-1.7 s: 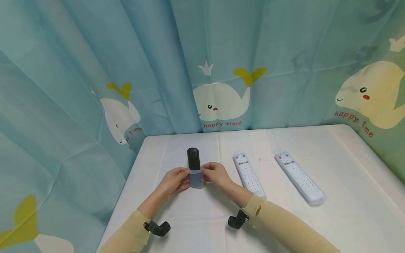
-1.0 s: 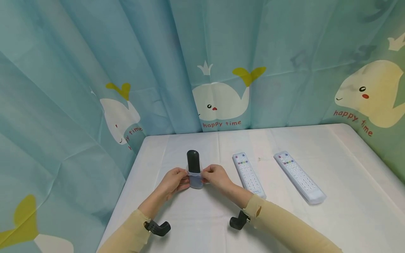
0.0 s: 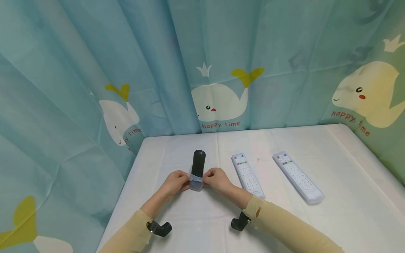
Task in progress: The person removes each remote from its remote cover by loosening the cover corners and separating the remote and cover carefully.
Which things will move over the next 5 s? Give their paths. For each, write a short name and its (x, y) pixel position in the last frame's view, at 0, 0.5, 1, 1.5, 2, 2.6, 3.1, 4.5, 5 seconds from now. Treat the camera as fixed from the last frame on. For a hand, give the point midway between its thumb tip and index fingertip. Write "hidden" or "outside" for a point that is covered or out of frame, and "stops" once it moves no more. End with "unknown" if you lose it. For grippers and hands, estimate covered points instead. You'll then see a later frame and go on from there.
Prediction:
black remote control: (197, 171) (198, 170) (198, 166) (200, 164) (202, 163) (203, 162) (204, 162) (203, 164) (203, 166)
left hand: (189, 178) (192, 178) (194, 179) (196, 176) (193, 174) (192, 176) (191, 173) (203, 174) (206, 176)
right hand: (203, 181) (203, 178) (206, 166) (202, 154) (204, 149) (206, 147) (207, 148) (207, 152) (206, 153)

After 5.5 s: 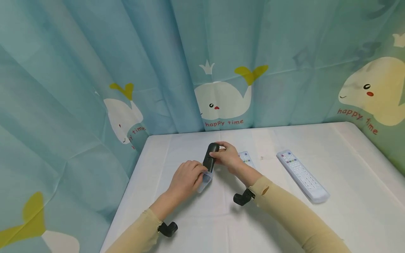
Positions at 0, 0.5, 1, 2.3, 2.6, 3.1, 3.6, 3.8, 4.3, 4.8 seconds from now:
left hand: (204, 173) (196, 174) (195, 176) (203, 179) stops

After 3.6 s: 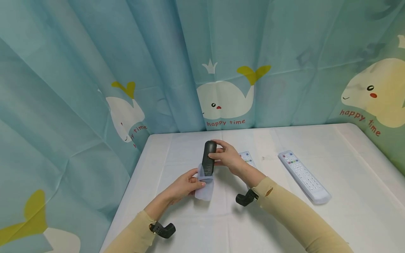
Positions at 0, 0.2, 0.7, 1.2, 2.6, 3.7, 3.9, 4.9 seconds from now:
black remote control: (208, 161) (208, 161) (209, 160) (209, 160) (209, 160) (216, 148) (220, 146) (211, 155)
small translucent remote cover: (205, 183) (205, 184) (206, 187) (207, 187) (203, 186) (202, 184) (202, 186) (182, 178)
left hand: (205, 177) (205, 177) (205, 177) (205, 176) (204, 176) (202, 179) (201, 180) (179, 171)
right hand: (210, 148) (209, 147) (210, 147) (210, 148) (212, 149) (221, 138) (225, 137) (211, 153)

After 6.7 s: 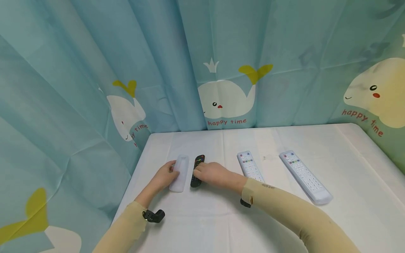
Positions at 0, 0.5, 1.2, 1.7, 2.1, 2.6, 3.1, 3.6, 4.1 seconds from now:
left hand: (176, 167) (175, 170) (174, 166) (181, 159) (198, 163) (222, 168) (233, 168) (243, 174) (242, 174)
right hand: (199, 176) (198, 179) (201, 179) (212, 170) (228, 163) (253, 158) (258, 159) (260, 165) (259, 167)

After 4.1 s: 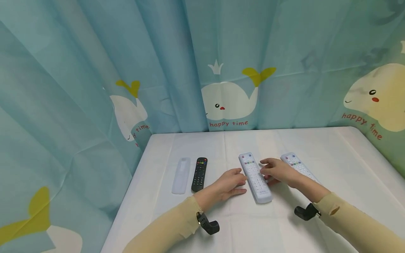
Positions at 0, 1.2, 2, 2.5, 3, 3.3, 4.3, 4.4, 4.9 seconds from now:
white remote in translucent cover: (254, 177) (253, 174) (246, 168) (243, 167) (242, 162) (243, 159) (243, 157) (243, 157) (243, 162)
left hand: (245, 175) (244, 170) (235, 165) (233, 162) (233, 158) (233, 155) (233, 154) (233, 155) (229, 162)
right hand: (261, 168) (256, 169) (247, 162) (243, 162) (243, 159) (243, 157) (243, 156) (243, 157) (242, 164)

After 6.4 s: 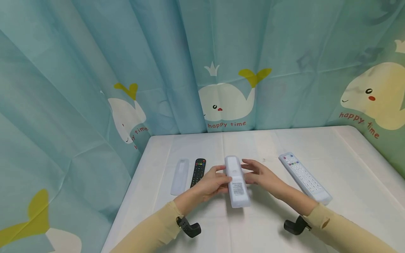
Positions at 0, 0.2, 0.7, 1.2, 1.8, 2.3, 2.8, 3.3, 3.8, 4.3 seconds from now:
white remote in translucent cover: (236, 181) (237, 179) (236, 174) (235, 169) (235, 165) stops
left hand: (229, 173) (229, 171) (231, 166) (230, 161) (230, 158) (230, 157) (230, 156) (229, 149) stops
right hand: (243, 169) (242, 168) (241, 165) (241, 161) (241, 159) (241, 157) (240, 156) (240, 147) (239, 142) (239, 144)

